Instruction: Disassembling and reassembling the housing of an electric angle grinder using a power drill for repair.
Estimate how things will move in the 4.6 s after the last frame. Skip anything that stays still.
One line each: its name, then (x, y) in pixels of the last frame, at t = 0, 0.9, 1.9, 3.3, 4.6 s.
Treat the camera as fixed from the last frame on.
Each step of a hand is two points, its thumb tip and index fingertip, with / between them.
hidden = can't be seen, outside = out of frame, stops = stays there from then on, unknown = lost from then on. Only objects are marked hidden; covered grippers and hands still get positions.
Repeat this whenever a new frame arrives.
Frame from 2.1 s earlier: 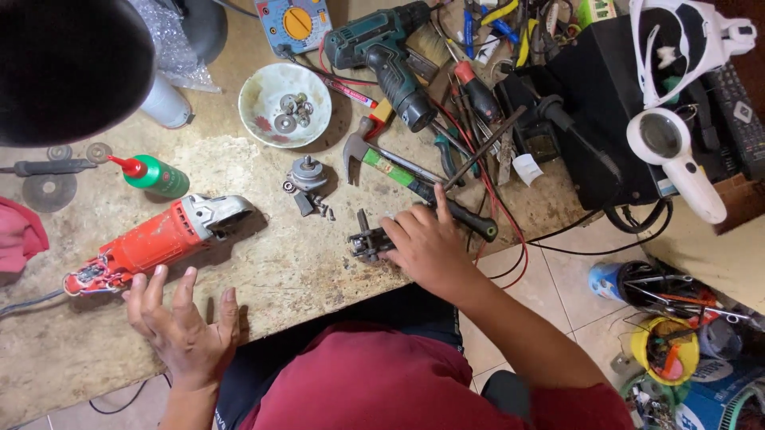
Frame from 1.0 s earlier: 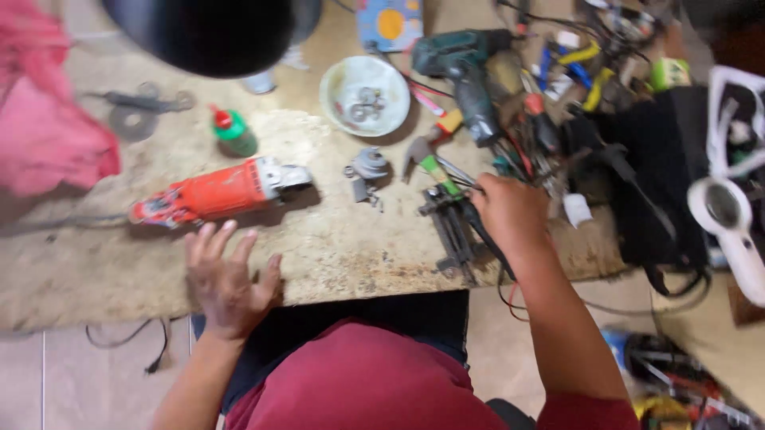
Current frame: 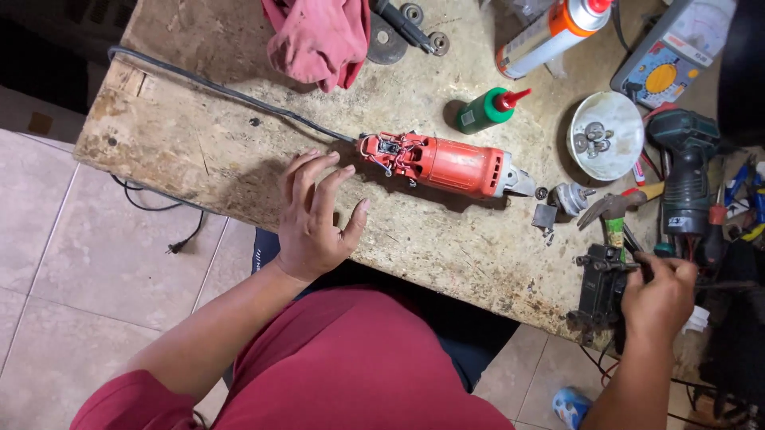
red angle grinder: (447, 165) (458, 172) (467, 184) (464, 187) (469, 183)
black metal tweezers: hidden hidden hidden (570, 303) (497, 255)
left hand: (364, 199)/(350, 170) (401, 197)/(439, 160) (434, 204)/(435, 165) (420, 169)/(435, 163) (431, 179)/(435, 176)
right hand: (637, 271)/(640, 258) (638, 264)/(627, 247) (634, 249)/(623, 243) (580, 329)/(577, 298) (482, 240)/(490, 230)

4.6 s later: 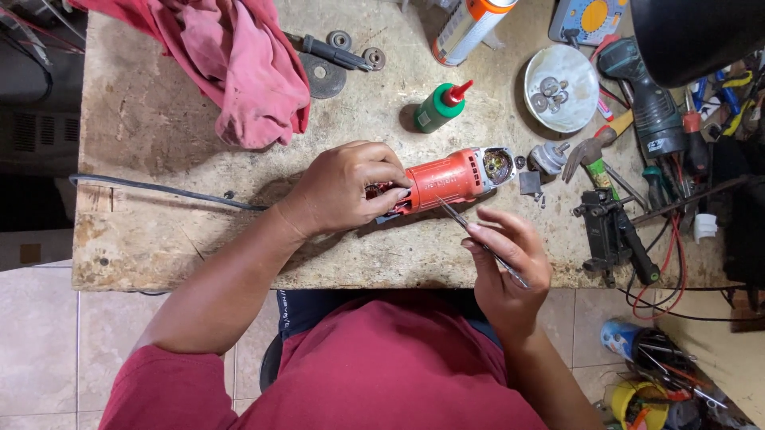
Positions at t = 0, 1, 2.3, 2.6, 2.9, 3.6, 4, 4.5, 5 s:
black metal tweezers: (484, 245) (477, 234) (459, 217) (455, 218) (455, 219) (450, 214) (443, 207) (429, 248) (430, 245)
left hand: (401, 190)/(404, 186) (401, 190)/(406, 180) (395, 184)/(399, 179) (388, 181)/(398, 166) (387, 184)/(397, 162) (392, 186)/(400, 159) (389, 182)/(399, 156) (391, 199)/(403, 168) (392, 212)/(404, 174)
right hand: (466, 234)/(470, 224) (457, 226)/(459, 218) (442, 211)/(442, 207) (439, 211)/(438, 205) (438, 211)/(438, 207) (434, 207)/(432, 201) (423, 200)/(424, 197) (415, 241)/(417, 237) (415, 230)/(414, 227)

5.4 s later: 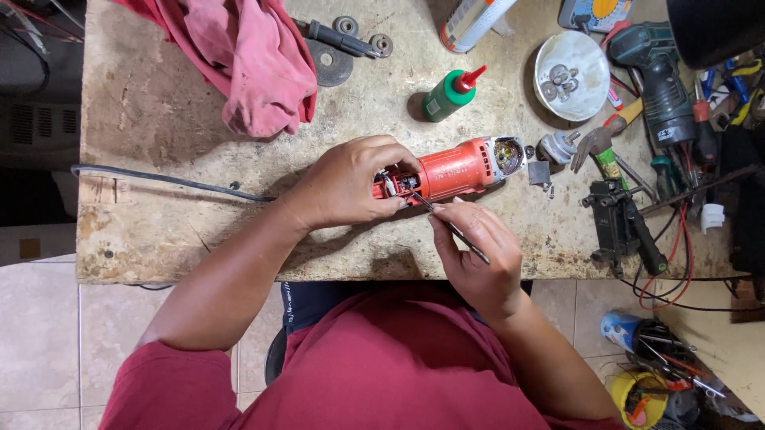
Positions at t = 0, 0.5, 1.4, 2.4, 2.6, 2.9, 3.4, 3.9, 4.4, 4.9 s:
red angle grinder: (447, 172) (446, 172) (447, 172) (441, 193) (439, 205) (437, 210) (431, 178) (439, 191) (439, 192) (420, 201)
black metal tweezers: (452, 228) (424, 237) (427, 237) (433, 211) (434, 206) (436, 199) (429, 166) (514, 224) (542, 232) (410, 187)
left hand: (402, 200)/(417, 164) (401, 202)/(411, 184) (401, 201)/(412, 182) (400, 220)/(406, 177) (397, 235)/(410, 195) (395, 243)/(392, 181) (392, 218)/(399, 166) (400, 224)/(402, 189) (404, 222)/(400, 184) (394, 224)/(378, 162)
right hand: (433, 215)/(434, 212) (416, 235)/(410, 224) (420, 242)/(414, 232) (455, 214)/(452, 175) (451, 226)/(448, 184) (452, 236)/(446, 196) (437, 196)/(441, 162) (511, 218)/(491, 199) (538, 221)/(505, 225) (403, 195)/(405, 183)

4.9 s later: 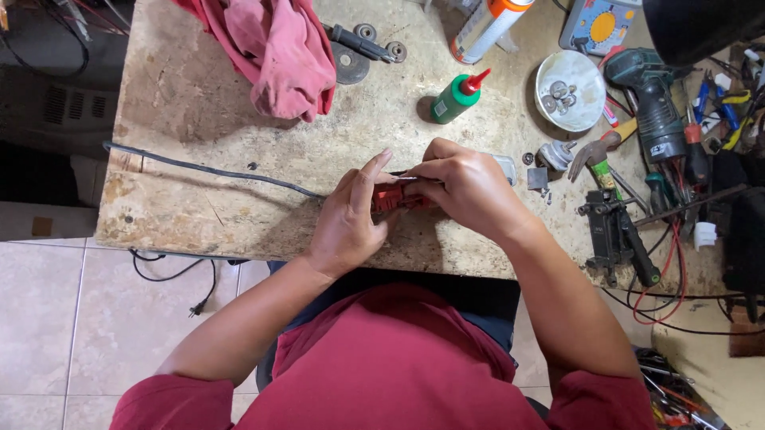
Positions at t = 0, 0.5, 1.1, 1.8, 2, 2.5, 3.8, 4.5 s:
black metal tweezers: (416, 178) (423, 175) (427, 185) (416, 190) (413, 192) hidden (415, 201) (504, 205)
left hand: (399, 213)/(388, 149) (399, 211)/(392, 147) (395, 213)/(398, 150) (393, 213)/(397, 152) (400, 211)/(397, 152) (405, 210)/(397, 158) (403, 207)/(398, 166) (401, 206)/(399, 170)
right hand: (409, 184)/(411, 174) (412, 183)/(413, 171) (417, 190)/(423, 181) (420, 191)/(422, 187) (428, 190)/(430, 194) (432, 187)/(439, 200) (421, 201)/(426, 196) (489, 205)/(470, 194)

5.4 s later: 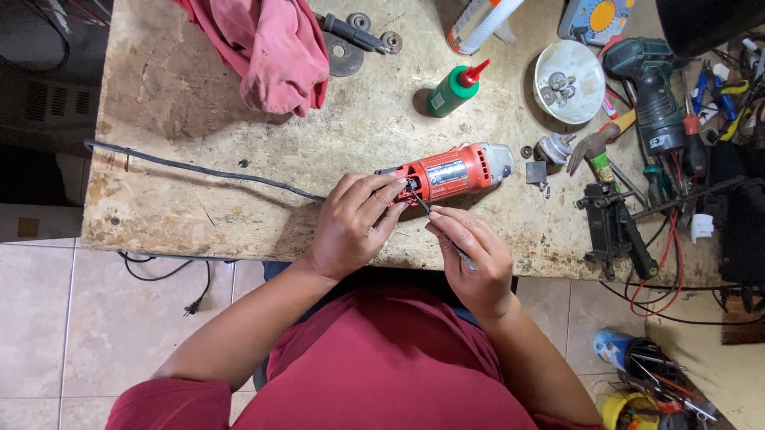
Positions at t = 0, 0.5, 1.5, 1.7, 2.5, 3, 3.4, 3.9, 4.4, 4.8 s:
red angle grinder: (440, 176) (440, 175) (440, 177) (442, 176) (409, 185) (405, 158) (393, 159) (402, 182) stops
black metal tweezers: (442, 229) (428, 237) (529, 242) (579, 234) (518, 199) (507, 187) (510, 191) (511, 191) (523, 200) (523, 200)
left hand: (405, 202)/(408, 182) (402, 202)/(406, 185) (401, 201)/(413, 184) (407, 202)/(411, 181) (413, 216)/(421, 162) (421, 175)/(419, 136) (394, 190)/(410, 134) (409, 216)/(412, 156) (296, 230)/(224, 159) (236, 208)/(215, 183)
right hand: (428, 224)/(427, 215) (419, 242)/(412, 231) (522, 234)/(520, 227) (575, 225)/(565, 225) (515, 210)/(525, 200) (510, 199)/(519, 187) (520, 202)/(523, 195) (509, 206)/(518, 197) (470, 230)/(476, 219) (472, 227)/(484, 219)

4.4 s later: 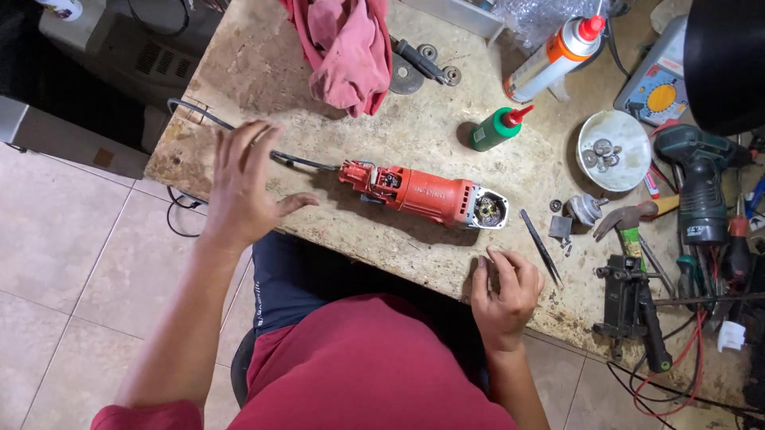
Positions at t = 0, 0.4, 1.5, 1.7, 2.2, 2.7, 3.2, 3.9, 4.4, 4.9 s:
red angle grinder: (423, 195) (423, 195) (431, 193) (429, 195) (431, 190) (430, 190) (432, 190) (433, 186) (434, 186) (427, 179)
grinder's black power cord: (215, 119) (215, 119) (215, 119) (225, 134) (231, 127) (199, 130) (152, 126) (212, 168) stops
left hand: (320, 205)/(280, 127) (276, 170)/(266, 145) (163, 108)/(171, 76) (179, 125)/(202, 107) (177, 123)/(191, 121) (130, 132)/(138, 119) (106, 148)/(113, 127) (147, 151)/(100, 117) (296, 165)/(295, 136) (325, 186)/(324, 157)
right hand: (482, 259)/(491, 250) (485, 257)/(498, 251) (361, 197)/(396, 154) (363, 198)/(400, 151) (350, 204)/(394, 164) (356, 200)/(396, 151) (354, 200)/(399, 144) (367, 202)/(403, 142) (362, 204)/(407, 138) (372, 216)/(389, 137)

